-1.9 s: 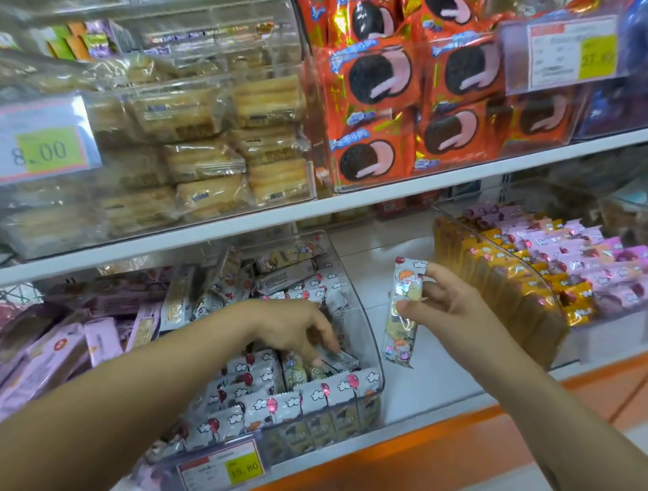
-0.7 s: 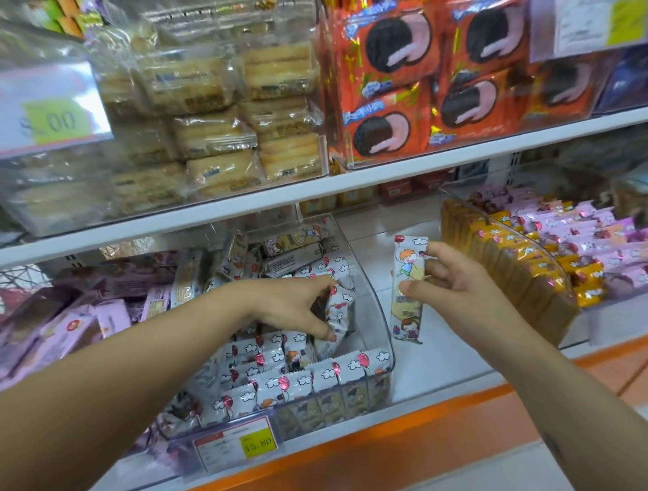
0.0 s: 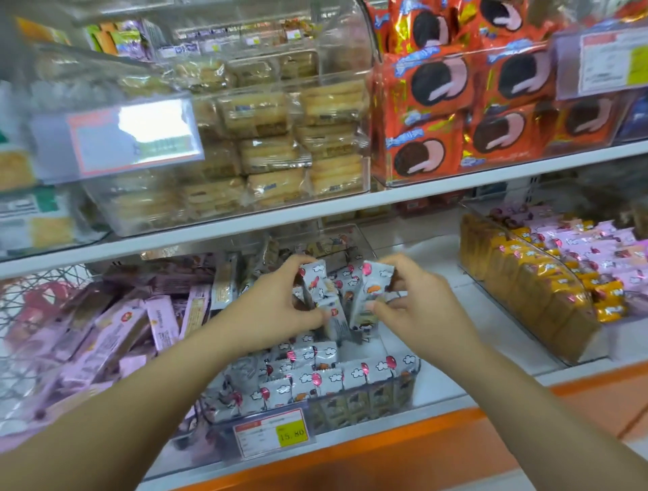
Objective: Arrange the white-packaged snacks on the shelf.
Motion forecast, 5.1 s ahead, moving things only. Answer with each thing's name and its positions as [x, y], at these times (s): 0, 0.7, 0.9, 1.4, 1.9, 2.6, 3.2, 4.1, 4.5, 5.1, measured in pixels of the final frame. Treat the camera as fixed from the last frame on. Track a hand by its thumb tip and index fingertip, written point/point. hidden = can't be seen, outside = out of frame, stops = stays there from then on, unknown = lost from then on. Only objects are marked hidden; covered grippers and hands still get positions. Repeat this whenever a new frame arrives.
white cartoon snack packet: [370, 296] [329, 342] [328, 340] [324, 340] [324, 340] [324, 340] [324, 340] hidden hidden hidden
white cartoon snack packet: [315, 283] [230, 277] [256, 273] [304, 281] [314, 309] [320, 323] [319, 323] hidden hidden hidden
white cartoon snack packet: [332, 312] [261, 298] [285, 292] [334, 290] [342, 281] [355, 300] [365, 315] [368, 332] [363, 317] [363, 324]
white cartoon snack packet: hidden hidden hidden hidden hidden hidden hidden [236, 349] [252, 344] [266, 334]
left hand: [337, 311]/[325, 259] [270, 294]/[237, 251] [295, 292]/[261, 248] [321, 292]/[308, 256] [319, 309]/[322, 300] [306, 309]/[322, 300] [273, 305]/[297, 294] [238, 359]/[246, 333] [266, 378]/[263, 327] [290, 347]/[283, 322]
right hand: [365, 299]/[365, 273] [318, 306]/[324, 319] [322, 308]/[316, 306] [322, 298]/[314, 292] [330, 283]/[335, 269] [318, 295]/[329, 308] [369, 294]/[365, 281] [367, 302]/[377, 302] [368, 306]/[372, 298] [359, 325]/[364, 321]

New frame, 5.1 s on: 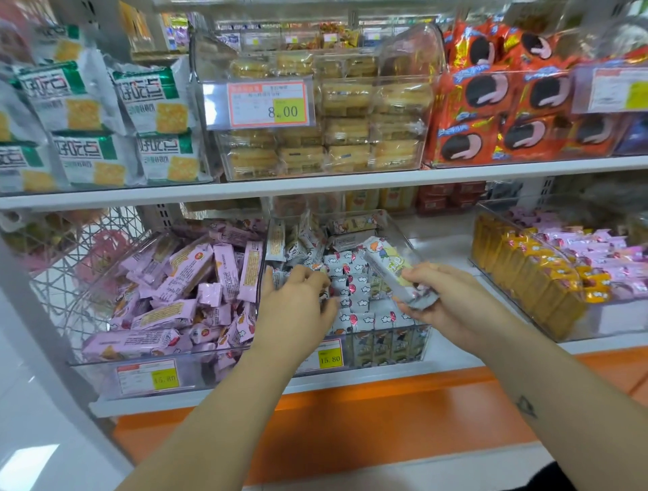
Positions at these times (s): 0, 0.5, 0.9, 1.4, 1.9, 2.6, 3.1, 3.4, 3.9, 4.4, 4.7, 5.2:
white cartoon snack packet: [399, 273] [403, 277] [400, 284] [392, 289] [407, 298] [412, 270] [411, 269] [411, 272] [412, 274] [419, 267] [417, 268] [394, 279]
white cartoon snack packet: [316, 278] [372, 265] [369, 279] [373, 274] [383, 285] [400, 261] [399, 259] [399, 262] [400, 264] [409, 253] [411, 252] [387, 264]
white cartoon snack packet: hidden [273, 297] [273, 297] [273, 297] [273, 297] [273, 293] [275, 287] [284, 291] [306, 259] [370, 242] [384, 240] [369, 254]
left hand: [336, 289]/[328, 272] [369, 284]/[354, 239] [380, 281]/[369, 256] [371, 282]/[376, 255] [394, 324]/[389, 254] [298, 312]/[276, 282] [274, 298]/[272, 278] [271, 304]/[265, 279] [295, 277]/[290, 268] [381, 255]/[373, 241] [387, 249]/[380, 227] [375, 262]/[378, 244]
right hand: [397, 273]/[400, 272] [391, 268]/[378, 257] [385, 275]/[392, 253] [394, 279]/[386, 248] [400, 311]/[387, 258] [398, 276]/[413, 235] [398, 275]/[412, 230] [399, 281]/[410, 235] [400, 281]/[411, 235] [403, 272]/[407, 222] [400, 274]/[400, 225] [381, 290]/[371, 249]

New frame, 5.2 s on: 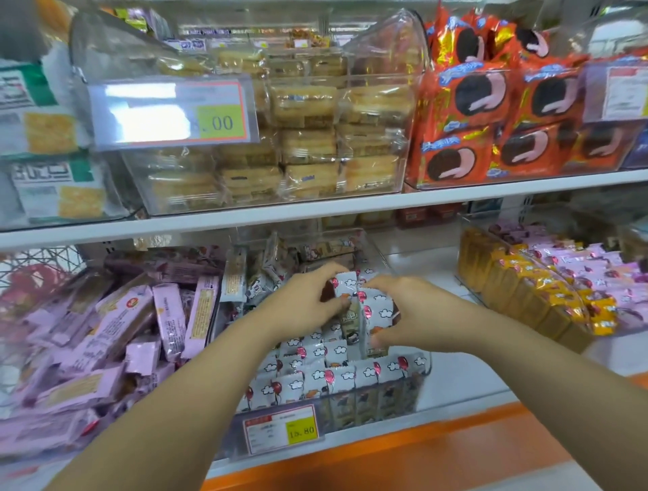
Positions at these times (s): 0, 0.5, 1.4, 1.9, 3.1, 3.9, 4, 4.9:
white cartoon snack packet: [377, 324] [379, 320] [341, 352] [340, 351] hidden hidden hidden hidden
white cartoon snack packet: [369, 304] [367, 303] [343, 333] [339, 331] hidden hidden hidden hidden
white cartoon snack packet: [345, 294] [345, 305] [319, 316] hidden hidden hidden hidden hidden
white cartoon snack packet: [234, 274] [234, 274] [234, 274] [248, 284] [341, 293] [346, 289] [344, 295] [311, 304]
left hand: [353, 298]/[356, 275] [349, 304]/[349, 286] [317, 301]/[330, 294] [262, 293]/[252, 265] [323, 296]/[321, 289] [349, 283]/[348, 265] [344, 287]/[344, 275] [303, 284]/[319, 277]
right hand: [362, 338]/[348, 283] [371, 330]/[352, 271] [352, 347]/[344, 306] [348, 334]/[342, 290] [368, 284]/[373, 262] [389, 290]/[380, 274] [390, 291]/[383, 275] [375, 293]/[365, 279]

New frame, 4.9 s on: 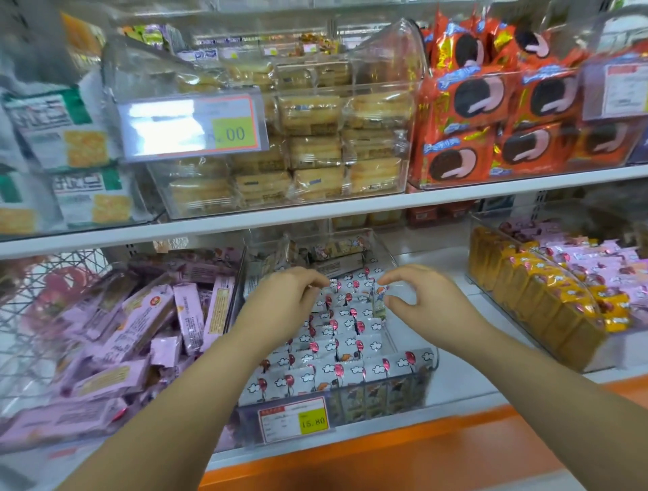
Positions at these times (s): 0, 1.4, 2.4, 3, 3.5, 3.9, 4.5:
white cartoon snack packet: hidden [347, 327] [395, 281] [389, 296] [415, 286] [405, 315] [402, 333]
white cartoon snack packet: hidden hidden [321, 277] [368, 290] [402, 261] [397, 303] [395, 326]
left hand: [314, 283]/[329, 276] [334, 293]/[335, 283] [316, 292]/[318, 260] [361, 317]/[364, 293] [415, 311]/[391, 241] [421, 335]/[402, 281] [419, 341]/[404, 309]
right hand: [383, 291]/[373, 277] [337, 320]/[328, 293] [397, 261]/[392, 255] [397, 273]/[393, 273] [404, 288]/[409, 231] [403, 316]/[402, 269] [410, 330]/[407, 334]

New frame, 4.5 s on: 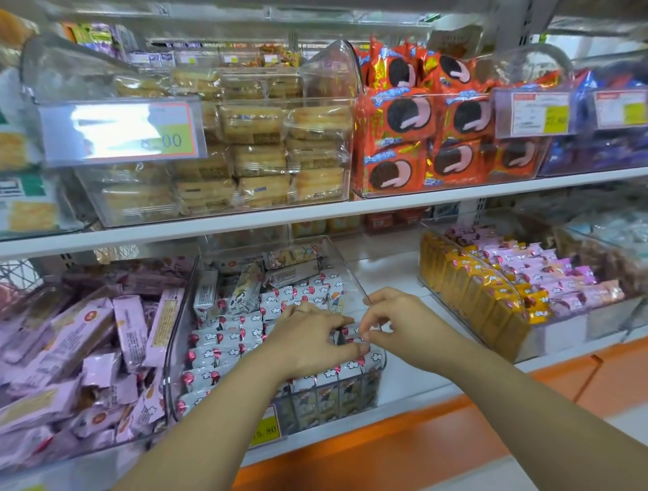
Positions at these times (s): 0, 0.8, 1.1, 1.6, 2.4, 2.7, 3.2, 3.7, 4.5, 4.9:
white cartoon snack packet: [351, 336] [323, 346] [323, 346] hidden hidden hidden hidden hidden hidden hidden
white cartoon snack packet: [346, 329] [321, 330] hidden hidden hidden hidden hidden hidden hidden hidden
white cartoon snack packet: [245, 289] [244, 276] [340, 272] [383, 276] [403, 264] [402, 263] [366, 274] [336, 294] [334, 302] [332, 300]
white cartoon snack packet: [206, 294] [206, 294] [206, 294] [206, 294] [206, 294] [206, 294] [206, 294] [206, 294] [204, 277] [242, 275]
left hand: [368, 343]/[356, 313] [252, 279]/[235, 286] [333, 299]/[336, 263] [336, 295]/[339, 284] [355, 324]/[355, 321] [356, 323]/[353, 309] [345, 347]/[348, 314] [344, 345]/[339, 314] [220, 301]/[213, 276] [218, 303]/[220, 280]
right hand: [360, 332]/[357, 336] [357, 309]/[347, 302] [351, 270]/[356, 252] [383, 274]/[383, 247] [401, 262]/[405, 233] [401, 262]/[405, 235] [369, 274]/[361, 245] [333, 303]/[335, 286] [340, 301]/[331, 302] [340, 283]/[330, 281]

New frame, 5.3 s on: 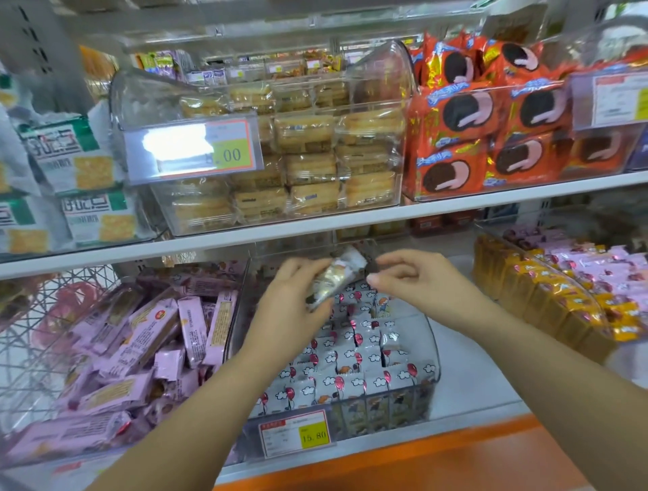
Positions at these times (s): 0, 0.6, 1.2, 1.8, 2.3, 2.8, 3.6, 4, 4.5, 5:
white cartoon snack packet: [335, 277] [377, 264] [378, 284] hidden hidden hidden hidden hidden hidden hidden
white cartoon snack packet: hidden hidden hidden [343, 273] [344, 283] [411, 294] [418, 291] [405, 328] [410, 346] [412, 352]
left hand: [331, 295]/[332, 251] [356, 286]/[354, 271] [384, 278]/[370, 251] [334, 271]/[333, 265] [337, 286]/[330, 267] [388, 283]/[396, 254] [397, 355]/[399, 333] [398, 352]/[394, 325] [390, 352]/[386, 357] [383, 331]/[392, 313]
right hand: [366, 275]/[369, 261] [394, 261]/[399, 250] [409, 277]/[412, 268] [400, 293]/[399, 286] [403, 280]/[402, 271] [406, 299]/[399, 269] [410, 286]/[412, 256] [402, 330]/[398, 302] [403, 337]/[401, 338] [410, 314]/[400, 296]

